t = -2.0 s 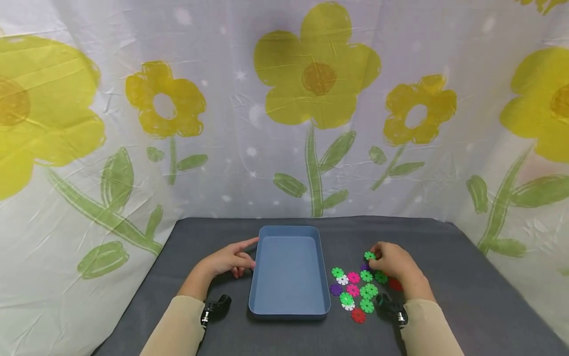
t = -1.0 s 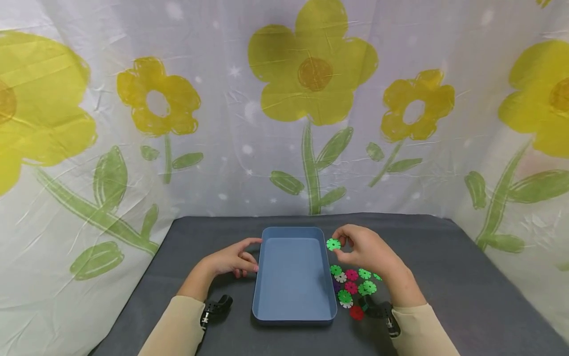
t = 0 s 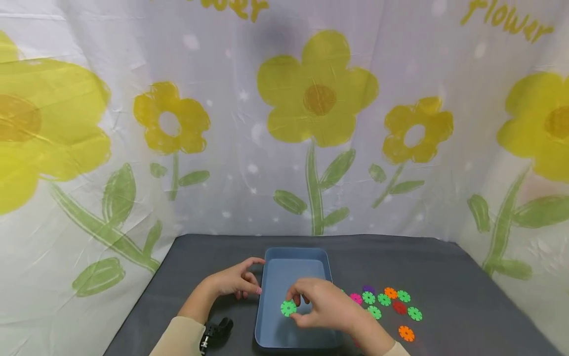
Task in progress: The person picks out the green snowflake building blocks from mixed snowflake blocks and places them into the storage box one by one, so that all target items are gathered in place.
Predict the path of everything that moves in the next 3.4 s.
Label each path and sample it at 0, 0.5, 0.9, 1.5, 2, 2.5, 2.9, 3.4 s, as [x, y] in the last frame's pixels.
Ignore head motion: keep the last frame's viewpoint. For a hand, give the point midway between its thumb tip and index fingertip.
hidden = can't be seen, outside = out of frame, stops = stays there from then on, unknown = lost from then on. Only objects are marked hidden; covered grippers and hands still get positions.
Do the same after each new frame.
green snowflake block: [288, 309] [274, 329] [274, 330] [272, 335] [270, 339] stops
right hand: [284, 308] [268, 326] [267, 329] [265, 336] [278, 311] [293, 296] [324, 285] [369, 273]

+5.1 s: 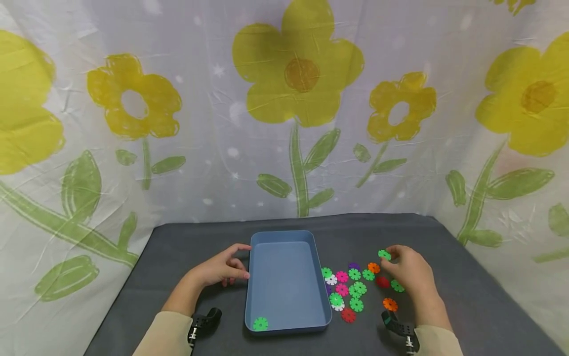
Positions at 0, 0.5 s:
green snowflake block: [385, 255] [364, 240]
right hand: [375, 256] [354, 241]

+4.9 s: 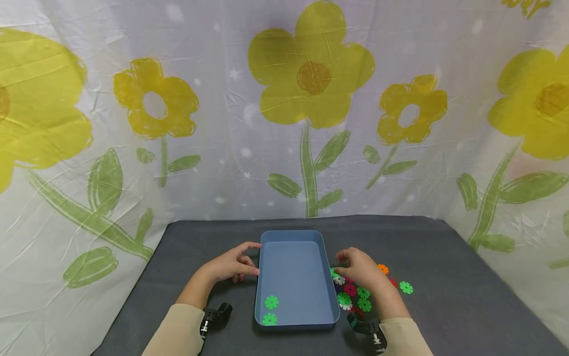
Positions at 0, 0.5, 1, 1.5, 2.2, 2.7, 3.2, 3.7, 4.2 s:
green snowflake block: [334, 273] [335, 272] [338, 258] [332, 242] [301, 245] [275, 264] [272, 279] [275, 284] [273, 285]
right hand: [327, 263] [327, 273] [331, 259] [324, 243] [294, 245] [269, 263] [266, 279] [270, 282] [273, 271]

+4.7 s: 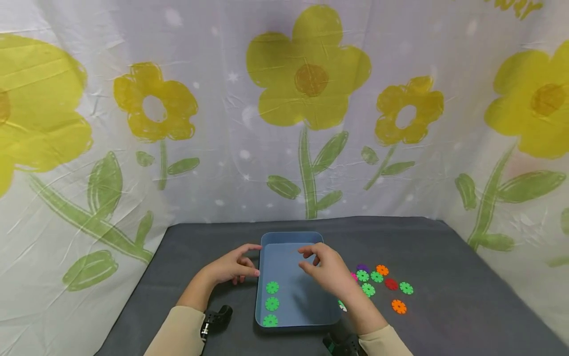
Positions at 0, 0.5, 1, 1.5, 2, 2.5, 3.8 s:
green snowflake block: [363, 275] [363, 275] [363, 275] [363, 275] [361, 273] [360, 265] [308, 246]
right hand: [292, 257] [321, 244] [344, 249] [356, 271] [353, 272] [353, 266] [301, 247]

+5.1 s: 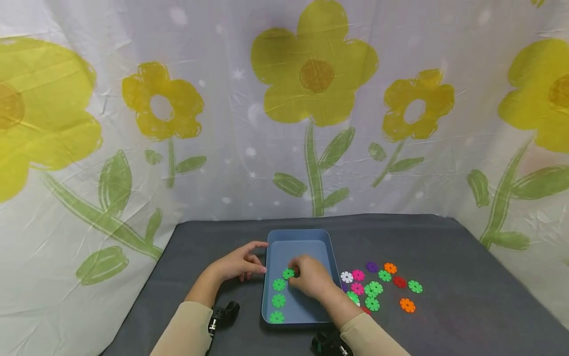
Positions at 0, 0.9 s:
right hand: [283, 272] [284, 257]

